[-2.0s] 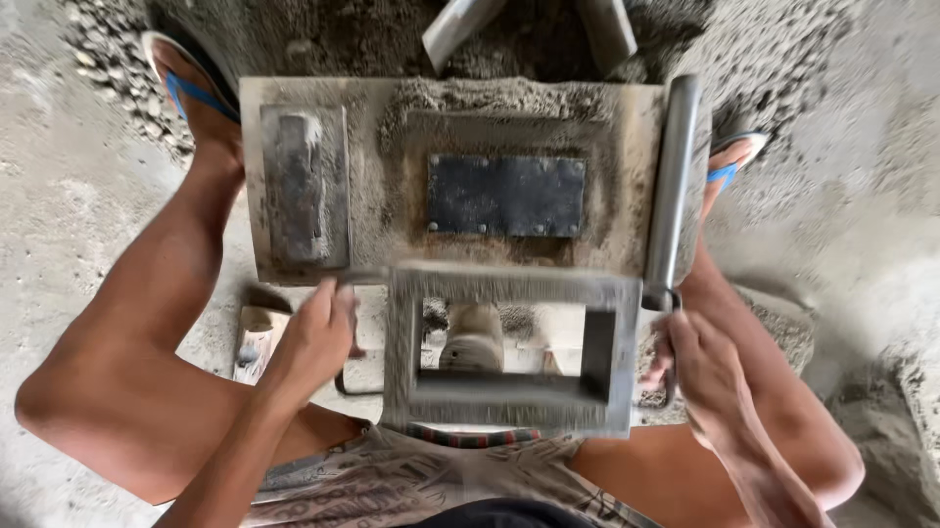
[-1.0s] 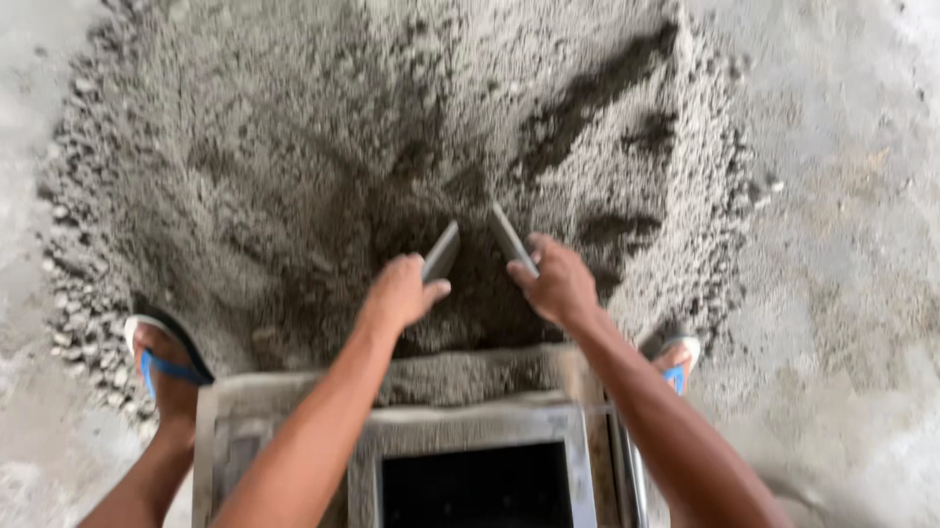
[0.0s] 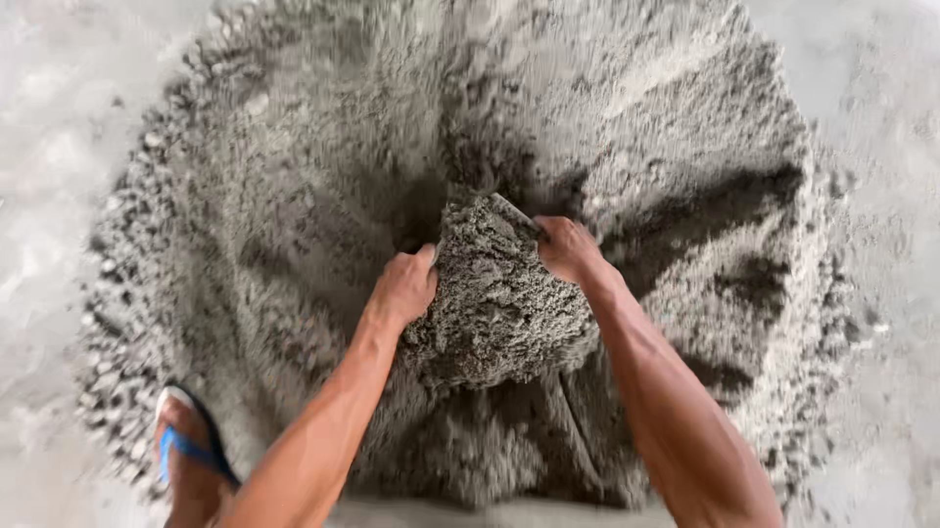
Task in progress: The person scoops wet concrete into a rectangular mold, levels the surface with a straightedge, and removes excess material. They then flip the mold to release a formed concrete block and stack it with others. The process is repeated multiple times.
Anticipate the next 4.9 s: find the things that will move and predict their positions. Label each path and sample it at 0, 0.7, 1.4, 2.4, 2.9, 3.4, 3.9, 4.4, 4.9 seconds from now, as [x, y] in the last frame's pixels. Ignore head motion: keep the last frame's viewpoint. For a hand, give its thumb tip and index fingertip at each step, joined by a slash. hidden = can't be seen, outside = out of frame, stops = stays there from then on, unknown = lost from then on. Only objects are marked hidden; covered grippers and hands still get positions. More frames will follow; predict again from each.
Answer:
flat scraper plate: [436, 252] [425, 381] outside outside outside outside outside outside outside
flat scraper plate: [521, 219] [591, 407] outside outside outside outside outside outside outside
left hand: [432, 272]/[437, 263] [425, 406]/[428, 411] outside outside outside outside outside outside outside
right hand: [537, 239]/[531, 243] [601, 405]/[584, 426] outside outside outside outside outside outside outside

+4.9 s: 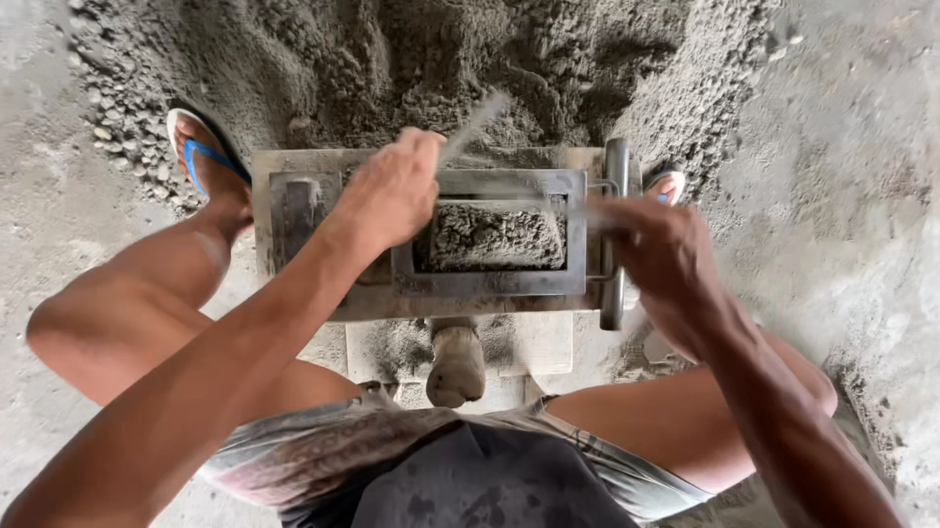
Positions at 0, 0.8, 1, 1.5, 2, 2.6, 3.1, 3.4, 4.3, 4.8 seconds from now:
flat scraper plate: [463, 135] [471, 170] [492, 202] [356, 115] [443, 55] stops
flat scraper plate: [566, 210] [525, 331] [497, 253] [633, 131] [552, 59] stops
wooden press block with handle: [268, 371] [268, 371] [268, 371] [268, 371] [268, 371] [268, 371] [268, 371] [235, 388] [428, 181] [527, 199]
metal pipe: [614, 235] [614, 235] [614, 235] [614, 235] [614, 235] [614, 235] [614, 235] [614, 235] [614, 235] [634, 212]
left hand: [428, 185]/[437, 160] [441, 203]/[469, 165] [450, 218]/[471, 209] [348, 122]/[335, 110] [409, 43]/[396, 61] [330, 152]/[311, 181] [183, 318]/[180, 298] [262, 379]/[231, 367] [493, 200]/[456, 150] [592, 225]/[568, 181]
right hand: [590, 218]/[569, 218] [575, 332]/[537, 318] [550, 255]/[533, 250] [619, 142]/[621, 159] [604, 57]/[608, 88] [640, 160]/[631, 193] [77, 297]/[93, 243] [166, 359]/[165, 349] [648, 159]/[652, 147] [625, 192]/[646, 192]

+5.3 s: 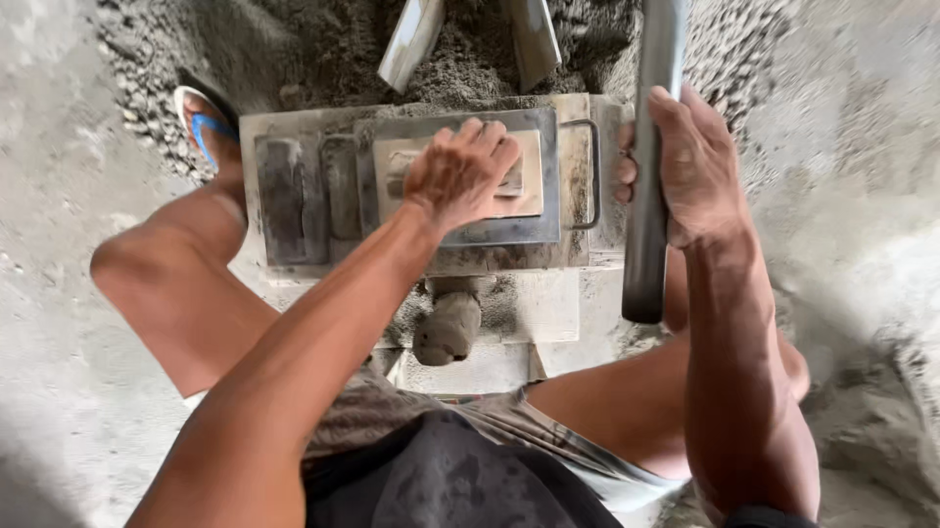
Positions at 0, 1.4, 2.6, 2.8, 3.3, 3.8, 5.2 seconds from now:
wooden press block with handle: [458, 177] [446, 183] [454, 186] [453, 183] [144, 162] [267, 350] [273, 325]
metal pipe: [654, 158] [492, 187] [566, 218] [572, 209] stops
left hand: [525, 206]/[493, 153] [402, 234]/[388, 152] [463, 221]/[443, 164] [459, 216]/[438, 170] [107, 193]/[40, 152] [243, 362]/[208, 349] [611, 156]/[591, 101]
right hand: [654, 92]/[647, 114] [465, 180]/[460, 208] [590, 217]/[590, 228] [552, 208]/[549, 181] [94, 150]/[69, 132] [197, 346]/[198, 338] [776, 141]/[791, 178]

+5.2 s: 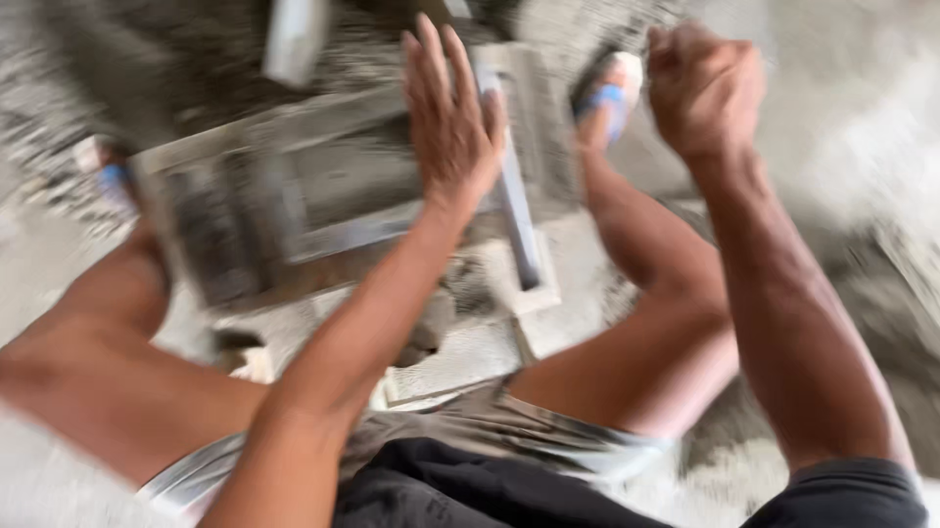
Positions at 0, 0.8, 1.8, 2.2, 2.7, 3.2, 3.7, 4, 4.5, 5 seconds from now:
rectangular steel trowel: hidden [634, 363] [874, 297] [700, 138] [506, 190] [238, 215] [387, 152] [408, 98] [317, 135] [319, 149]
left hand: [494, 91]/[450, 33] [821, 316]/[783, 318] [916, 210]/[864, 193] [448, 82]/[459, 67] [214, 171]/[209, 125] [40, 180]/[57, 124] [227, 166]/[220, 123] [211, 162]/[210, 116] [211, 168]/[199, 119] [66, 209]/[63, 156]
right hand: [657, 28]/[684, 66] [615, 364]/[622, 365] [831, 304]/[848, 310] [669, 171]/[697, 164] [461, 199]/[499, 173] [264, 189]/[290, 133] [397, 141]/[437, 74] [410, 100]/[432, 76] [341, 114]/[338, 99] [306, 162]/[331, 161]

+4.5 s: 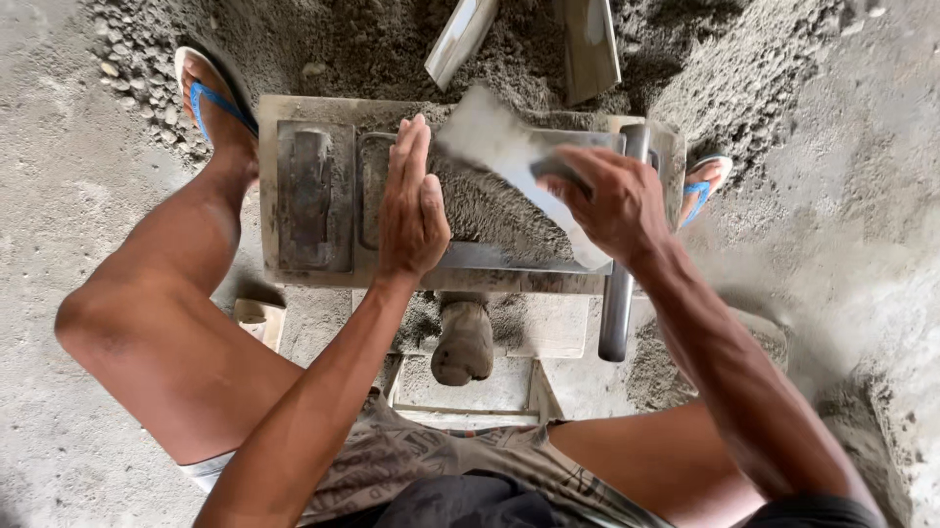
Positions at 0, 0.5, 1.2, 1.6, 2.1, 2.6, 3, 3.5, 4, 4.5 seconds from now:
rectangular steel trowel: [526, 179] [537, 200] [625, 185] [631, 176] [538, 198] [496, 200] [551, 230] outside [689, 446] [814, 470]
left hand: [430, 180]/[429, 127] [307, 184]/[309, 124] [446, 175]/[448, 124] [447, 167]/[451, 112] [432, 165]/[422, 111] [363, 177]/[376, 113] [416, 189]/[439, 130] [896, 321]/[897, 310] [908, 441]/[852, 429] outside/[894, 382]
right hand: [560, 171]/[562, 157] [522, 208]/[537, 212] [645, 195]/[671, 184] [632, 193]/[660, 204] [554, 204]/[578, 205] [490, 219]/[518, 220] [557, 238]/[613, 221] outside [690, 457]/[688, 454] [825, 483]/[827, 481]

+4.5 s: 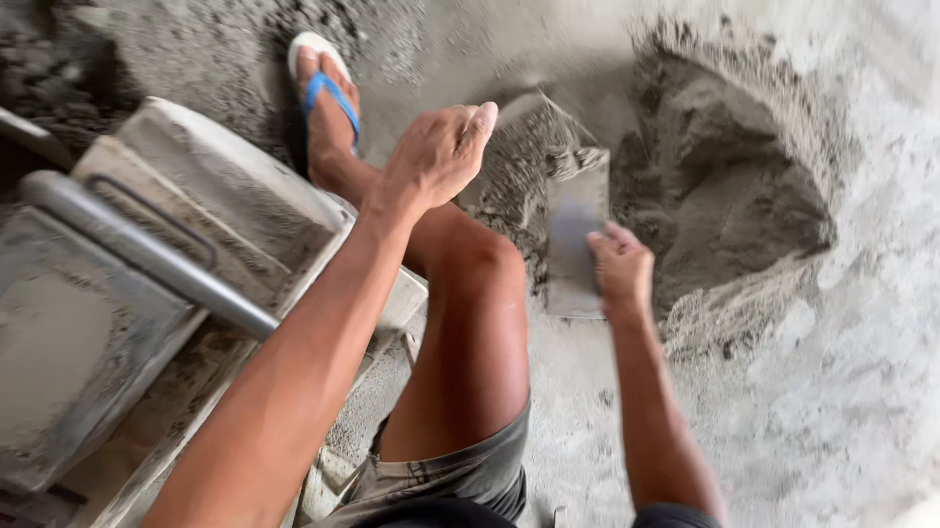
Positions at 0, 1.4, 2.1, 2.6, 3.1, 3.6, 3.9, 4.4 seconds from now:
rectangular steel trowel: [577, 232] outside outside [22, 320] [14, 251] [59, 315] outside [65, 331]
left hand: [489, 109]/[483, 126] outside outside outside outside outside outside outside
right hand: [586, 237]/[601, 225] [2, 322]/outside outside [22, 319]/outside [35, 243]/[57, 218] [66, 343]/[83, 298] outside [76, 343]/[78, 266]

